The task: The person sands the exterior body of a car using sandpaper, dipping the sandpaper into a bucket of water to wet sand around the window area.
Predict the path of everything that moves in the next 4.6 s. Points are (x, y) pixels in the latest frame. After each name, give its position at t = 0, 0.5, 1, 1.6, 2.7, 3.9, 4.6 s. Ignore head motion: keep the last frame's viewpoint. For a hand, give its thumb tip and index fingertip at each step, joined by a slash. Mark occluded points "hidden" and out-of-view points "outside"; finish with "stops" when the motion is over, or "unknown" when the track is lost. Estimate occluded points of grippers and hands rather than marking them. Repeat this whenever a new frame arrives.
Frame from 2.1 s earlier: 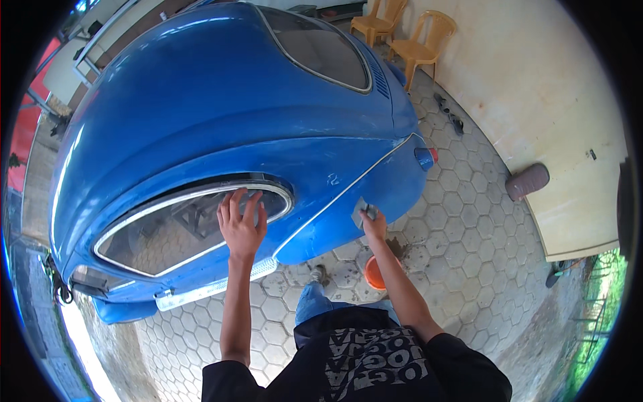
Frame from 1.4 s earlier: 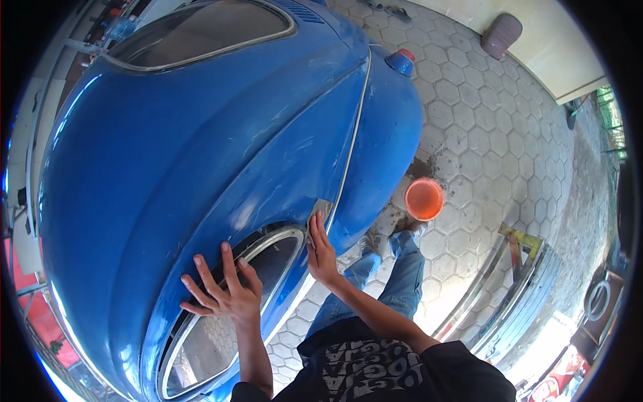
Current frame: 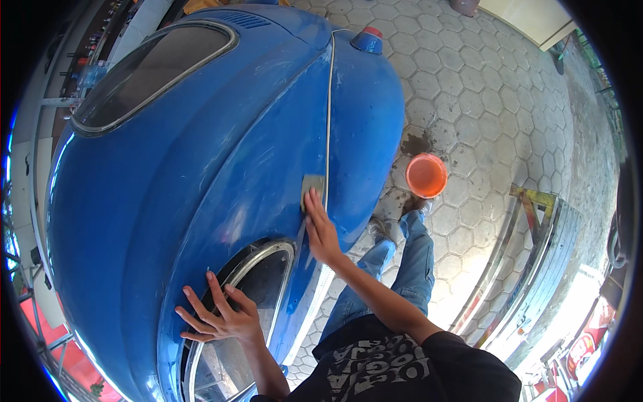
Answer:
gray sandpaper piece: (312, 192) (300, 200) (317, 182) (319, 192) (318, 179) (312, 194) (314, 179)
right hand: (307, 218)/(302, 196) (299, 230)/(294, 206) (312, 209)/(312, 185) (310, 223)/(307, 200) (310, 207)/(312, 182) (314, 223)/(308, 200) (309, 206)/(312, 176)

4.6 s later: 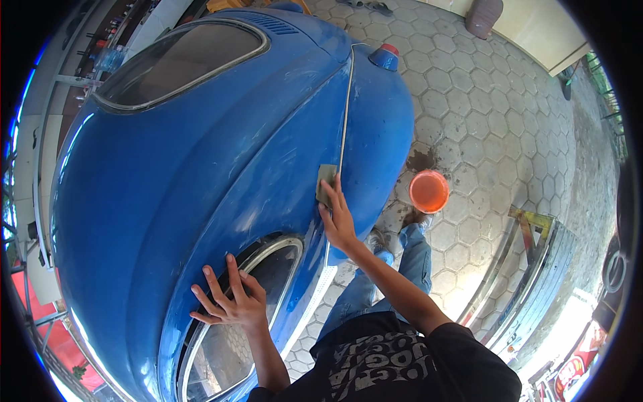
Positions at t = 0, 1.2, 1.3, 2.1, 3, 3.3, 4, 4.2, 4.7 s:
gray sandpaper piece: (327, 183) (309, 181) (323, 173) (309, 162) (332, 134) (335, 144) (332, 140) (320, 166) (328, 121)
right hand: (319, 208)/(325, 180) (317, 175)/(323, 150) (321, 176)/(329, 152) (310, 169)/(318, 141) (326, 146)/(335, 128) (325, 156)/(334, 137) (326, 149)/(333, 134) (320, 168)/(322, 147) (325, 136)/(325, 119)

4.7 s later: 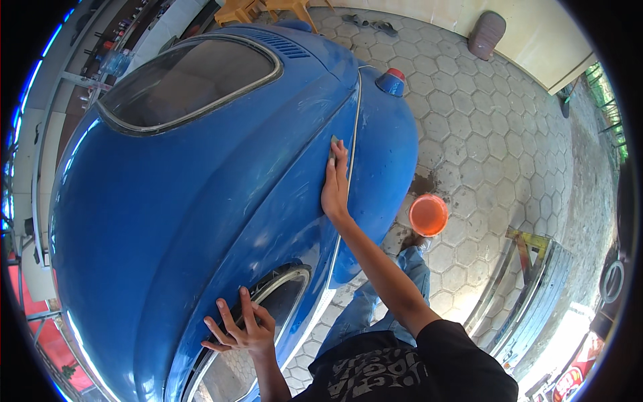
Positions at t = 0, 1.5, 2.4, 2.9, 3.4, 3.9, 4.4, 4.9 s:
gray sandpaper piece: (335, 153) (320, 210) (324, 252) (306, 295) (310, 307) (328, 260) (329, 252) (303, 306)
left hand: (249, 306)/(241, 292) (252, 306)/(236, 292) (248, 360)/(245, 352) (257, 343)/(251, 334) (250, 348)/(239, 339) stops
right hand: (331, 169)/(331, 149) (321, 214)/(326, 188) (321, 264)/(324, 245) (304, 298)/(312, 277) (304, 309)/(315, 287) (313, 279)/(326, 253) (310, 278)/(325, 250) (291, 323)/(297, 298)

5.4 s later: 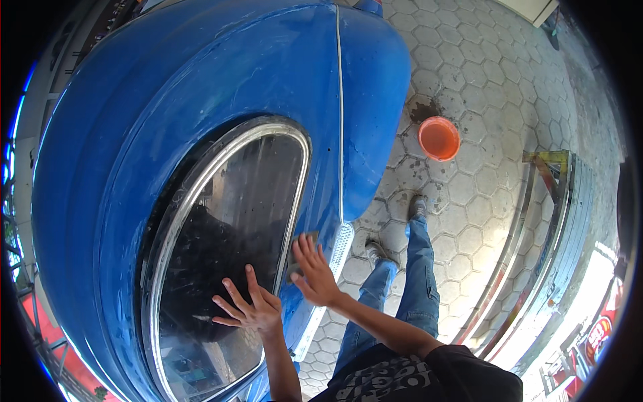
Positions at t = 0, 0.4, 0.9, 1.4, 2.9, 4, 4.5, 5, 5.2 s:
gray sandpaper piece: (301, 251) (315, 252) (318, 255) (321, 257) hidden (312, 234) (318, 211) (325, 184) (309, 238)
left hand: (254, 286)/(246, 267) (258, 284)/(255, 263) (256, 281)/(252, 262) (255, 281)/(250, 262) (261, 281)/(255, 262) stops
right hand: (293, 269)/(296, 236) (312, 258)/(319, 233) (321, 243)/(331, 220) (325, 243)/(335, 224) (323, 218)/(338, 197) (321, 229)/(333, 206) unknown

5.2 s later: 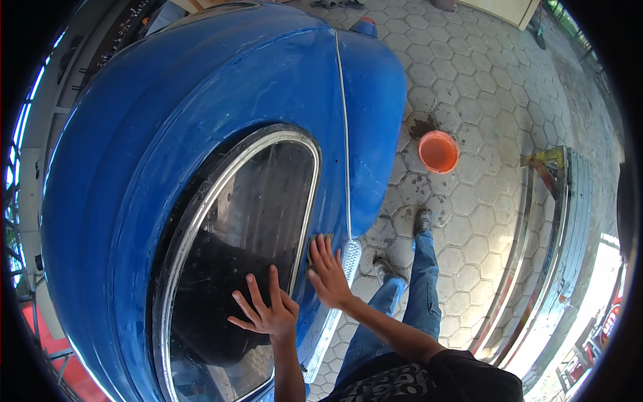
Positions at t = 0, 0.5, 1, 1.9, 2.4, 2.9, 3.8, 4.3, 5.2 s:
gray sandpaper piece: (320, 247) (336, 185) (336, 176) (336, 157) (330, 130) (335, 79) (329, 63) (319, 93) (327, 86)
left hand: (273, 288)/(269, 269) (277, 285)/(274, 267) (271, 292)/(268, 275) (227, 140)/(202, 121) (222, 152)/(190, 134) (224, 153)/(192, 133) unknown
right hand: (312, 263)/(317, 232) (322, 214)/(330, 187) (329, 202)/(338, 176) (329, 170)/(332, 146) (324, 137)/(327, 117) (321, 94)/(328, 83) (321, 67)/(330, 58) (313, 90)/(313, 76) (315, 95)/(324, 79)

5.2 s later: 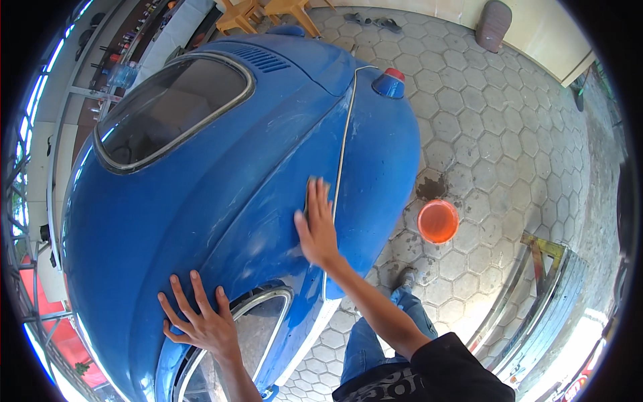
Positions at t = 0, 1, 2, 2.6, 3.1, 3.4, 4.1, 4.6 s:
gray sandpaper piece: (314, 198) (289, 219) (290, 219) (271, 223) (299, 191) (306, 201) (318, 200) (319, 189)
left hand: (213, 286)/(190, 272) (191, 343)/(177, 335) (179, 355)/(168, 351) (196, 307)/(189, 299) (191, 304)/(187, 298) (191, 306)/(186, 300) (190, 303)/(186, 302) (205, 286)/(196, 289)
right hand: (299, 213)/(314, 184) (274, 226)/(291, 190) (279, 223)/(296, 187) (262, 253)/(267, 212) (281, 209)/(293, 173) (291, 222)/(300, 189) (305, 206)/(323, 182) (304, 205)/(319, 176)

